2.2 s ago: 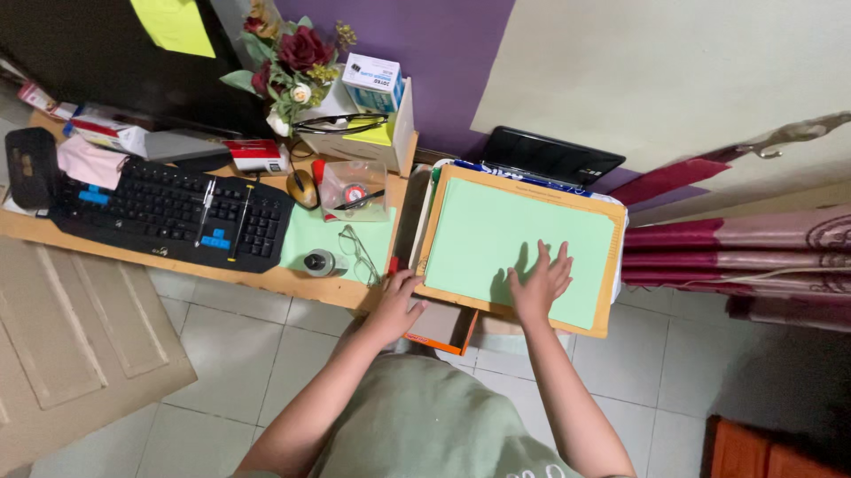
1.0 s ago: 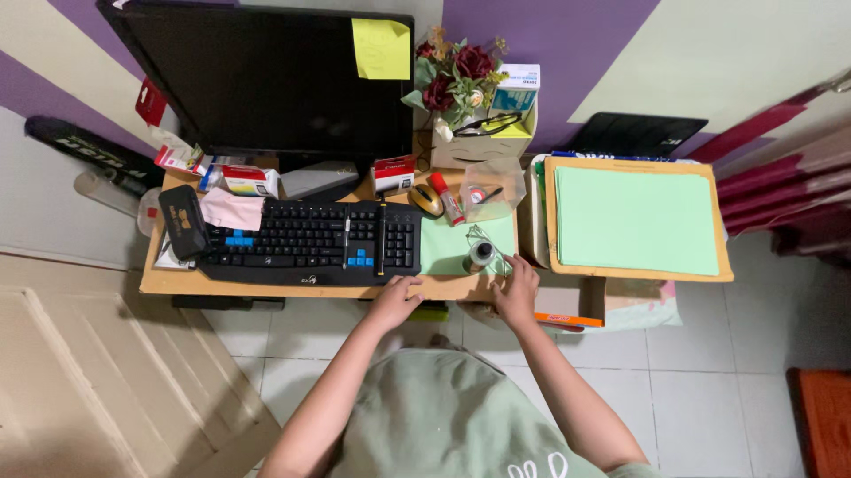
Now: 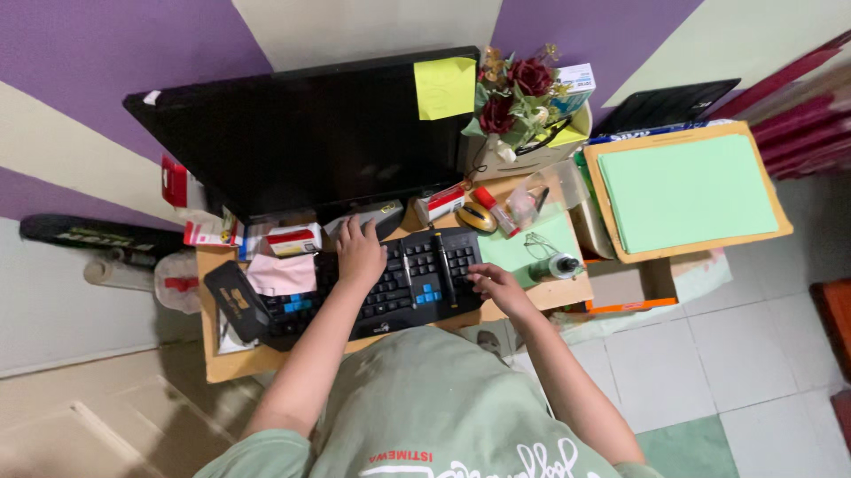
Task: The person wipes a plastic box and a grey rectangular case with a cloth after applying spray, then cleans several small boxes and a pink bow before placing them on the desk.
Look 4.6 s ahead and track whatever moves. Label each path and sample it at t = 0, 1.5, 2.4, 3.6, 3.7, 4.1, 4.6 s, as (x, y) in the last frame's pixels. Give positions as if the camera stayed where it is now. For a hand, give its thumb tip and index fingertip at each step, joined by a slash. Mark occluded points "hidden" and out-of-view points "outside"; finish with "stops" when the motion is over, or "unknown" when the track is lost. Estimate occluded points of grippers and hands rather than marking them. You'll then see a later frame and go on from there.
grey rectangular glasses case: (362, 220) (487, 260) (475, 242) (492, 249) (494, 250) (488, 241) (491, 243)
left hand: (384, 247)/(372, 219) (475, 284)/(468, 253) (462, 257)/(454, 244) (470, 248)/(467, 242) (471, 251)/(468, 244) (463, 243)/(463, 240) (465, 245)/(467, 244)
right hand: (476, 276)/(469, 269) (487, 270)/(498, 248) (486, 257)/(505, 219) (559, 285)/(572, 260) (561, 281)/(573, 264) (573, 280)/(579, 268) (589, 265)/(588, 258)

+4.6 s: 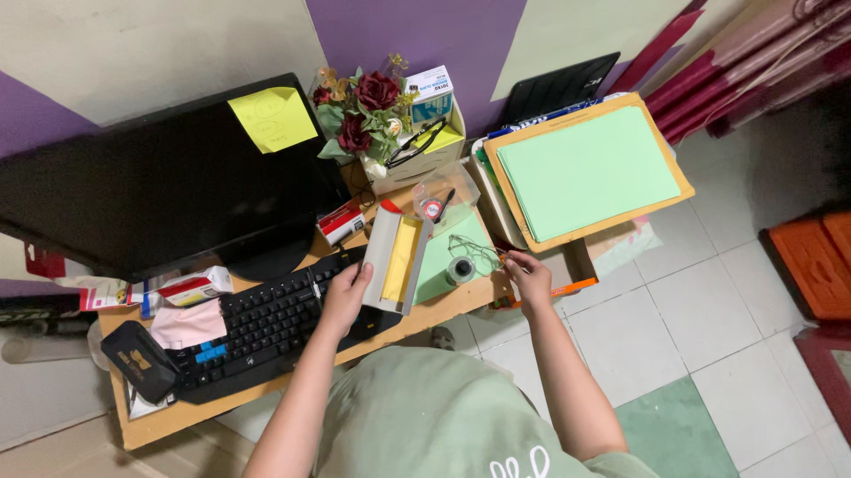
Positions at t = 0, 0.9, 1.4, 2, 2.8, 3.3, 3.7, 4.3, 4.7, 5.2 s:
grey rectangular glasses case: (396, 260) (392, 284) (368, 297) (353, 296) (336, 279) (338, 272) (331, 262) (309, 269) (300, 281) (258, 294)
thin wire-frame glasses: (476, 251) (463, 231) (395, 280) (386, 285) (378, 275) (380, 261) hidden hidden hidden hidden
translucent plastic box: (445, 195) (445, 195) (445, 195) (445, 195) (445, 195) (445, 195) (445, 195) (445, 195) (441, 202) (394, 225)
small tape roll with red label: (432, 208) (432, 208) (432, 208) (432, 208) (432, 208) (432, 208) (432, 208) (432, 208) (430, 205) (380, 238)
black and orange clip: (445, 203) (445, 203) (445, 203) (445, 203) (445, 203) (445, 203) (445, 203) (445, 203) (443, 193) (378, 244)
left hand: (369, 267)/(376, 264) (375, 273)/(380, 271) (364, 280)/(363, 292) (355, 276)/(361, 288) (333, 264)/(349, 273) (360, 273)/(355, 253) (372, 285)/(359, 250) (351, 296)/(342, 250) (328, 304)/(328, 266) (323, 270)/(328, 252)
right hand: (509, 262)/(509, 254) (509, 226)/(503, 216) (421, 249)/(415, 245) (410, 259)/(398, 248) (405, 258)/(407, 232) (409, 253)/(400, 242) (419, 245)/(406, 246) (419, 260)/(427, 241) (425, 225)/(439, 197) (401, 270)/(394, 264)

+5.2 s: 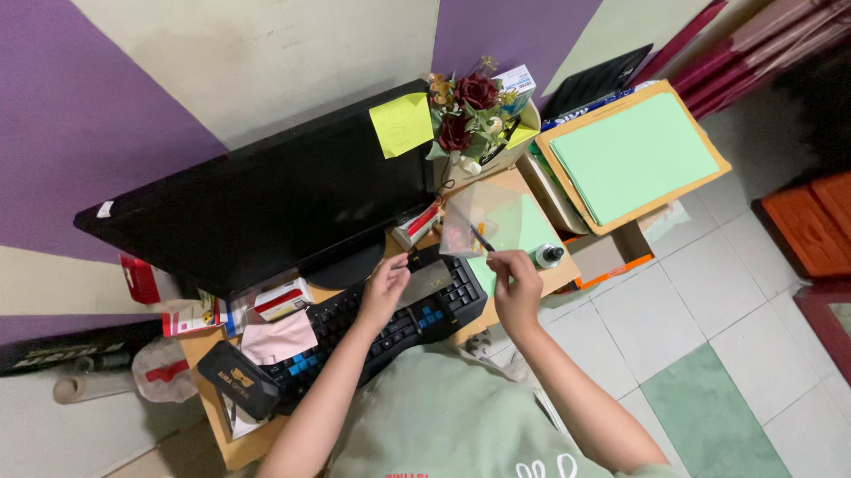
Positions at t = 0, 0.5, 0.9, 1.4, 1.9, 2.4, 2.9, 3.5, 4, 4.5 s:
translucent plastic box: (481, 222) (402, 262) (403, 264) (341, 263) (321, 261) (327, 270) (334, 272) (366, 276) (424, 242) (487, 237)
dark green spray bottle: (547, 256) (547, 256) (547, 256) (547, 256) (547, 256) (547, 256) (547, 256) (547, 256) (547, 256) (592, 287)
small tape roll with red label: (460, 236) (425, 255) (401, 268) (425, 317) (424, 350) (424, 350) (423, 347) (456, 268) stops
black and orange clip: (480, 239) (445, 247) (421, 252) (395, 258) stops
left hand: (409, 271)/(406, 254) (382, 261)/(353, 240) (396, 259)/(356, 230) (352, 271)/(292, 236) (302, 273)/(254, 246) (306, 280)/(265, 249) (307, 281)/(271, 248) (333, 290)/(307, 256) (402, 266)/(370, 235) (478, 269)/(440, 236)
right hand: (500, 263)/(494, 257) (470, 276)/(468, 254) (469, 256)/(455, 249) (451, 277)/(456, 248) (437, 326)/(438, 299) (434, 353)/(420, 330) (430, 349)/(428, 332) (463, 270)/(471, 258) (524, 267)/(561, 250) (617, 255)/(604, 217)

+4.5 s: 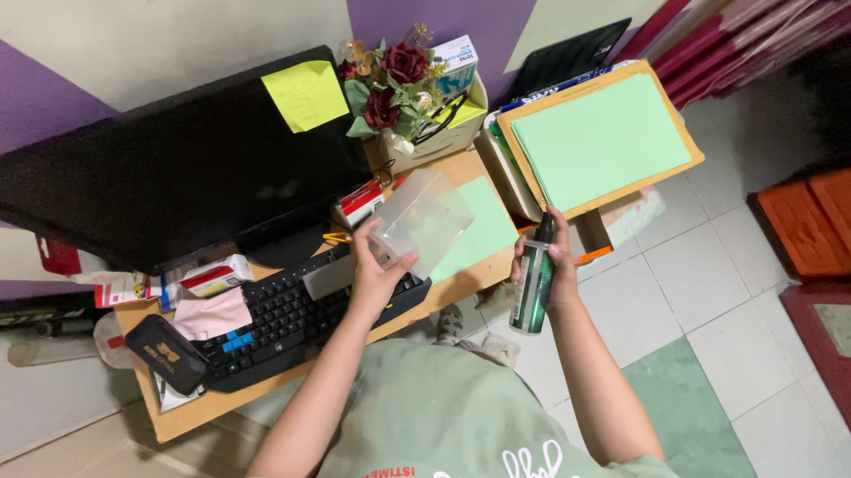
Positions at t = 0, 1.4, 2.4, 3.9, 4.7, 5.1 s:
translucent plastic box: (422, 223) (439, 283) (437, 308) (442, 338) (501, 346) (525, 382)
dark green spray bottle: (533, 279) (555, 366) (542, 328) hidden hidden (498, 280)
white cloth: (497, 349) hidden hidden (496, 357) (534, 379) (621, 411)
left hand: (415, 257)/(378, 221) (413, 307)/(445, 293) (426, 356)/(388, 302) (432, 371)/(400, 347) (478, 380)/(447, 329) (489, 394)/(457, 343)
right hand: (553, 247)/(550, 205) (548, 333)/(553, 291) (526, 295)/(546, 267) (499, 367)/(512, 328) (534, 341)/(554, 334) (617, 386)/(611, 350)

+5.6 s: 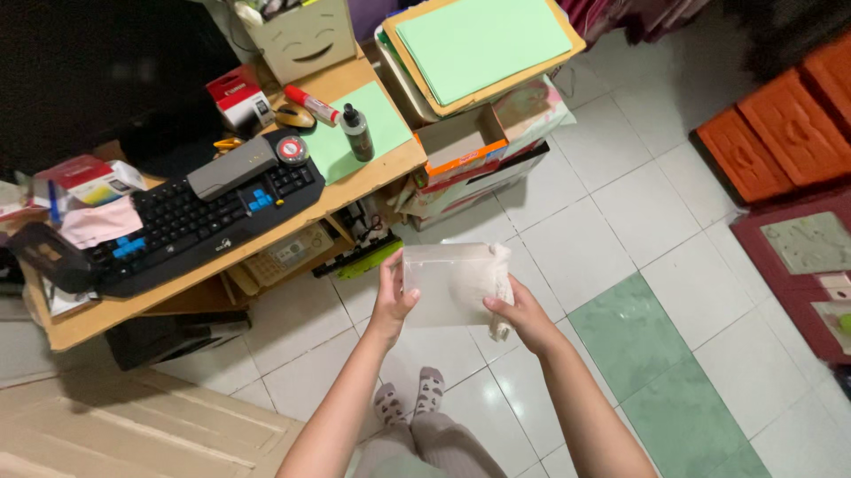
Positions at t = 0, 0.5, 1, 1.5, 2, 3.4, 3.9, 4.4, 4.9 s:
translucent plastic box: (449, 284) (457, 286) (457, 274) (425, 245) (426, 210) (414, 200) (388, 198) (416, 204) (417, 195)
white cloth: (484, 285) (462, 286) (482, 273) (435, 246) (426, 220) (417, 213) (466, 164) (428, 201) (469, 170)
left hand: (419, 293)/(403, 250) (424, 286)/(423, 239) (422, 273)/(415, 223) (393, 223)/(391, 187) (388, 186)/(386, 165) (380, 195)/(388, 169) (344, 182)/(361, 178) (360, 170)/(398, 186) (397, 210)/(367, 173)
right hand: (487, 300)/(485, 270) (481, 317)/(458, 282) (485, 288)/(485, 266) (434, 263)/(436, 234) (431, 260)/(422, 233) (429, 243)/(413, 220) (486, 159)/(479, 154) (435, 222)/(425, 193) (457, 175)/(465, 167)

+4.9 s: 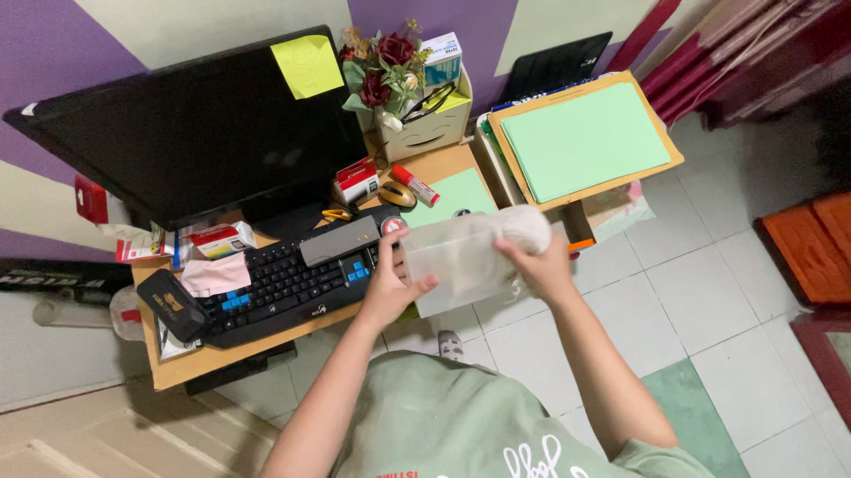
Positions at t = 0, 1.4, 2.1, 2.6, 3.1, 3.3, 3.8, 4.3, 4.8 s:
translucent plastic box: (456, 263) (426, 228) (432, 224) (452, 256) (451, 270) (446, 286) (420, 244) (414, 228) (445, 271)
white cloth: (512, 239) (474, 235) (477, 241) (496, 236) (468, 245) (534, 205) (451, 248) (472, 253) (494, 227)
left hand: (436, 280)/(405, 233) (423, 255)/(410, 240) (418, 245)/(431, 233) (414, 257)/(438, 260) (459, 313)/(418, 248) (439, 304)/(406, 257) (424, 272)/(386, 228) (416, 267)/(368, 235) (426, 304)/(402, 253)
right hand: (500, 245)/(508, 233) (473, 239)/(474, 211) (476, 242)/(485, 225) (511, 210)/(492, 208) (478, 213)/(467, 218) (565, 176)/(542, 178) (446, 292)/(443, 264) (491, 253)/(493, 230) (517, 209)/(484, 205)

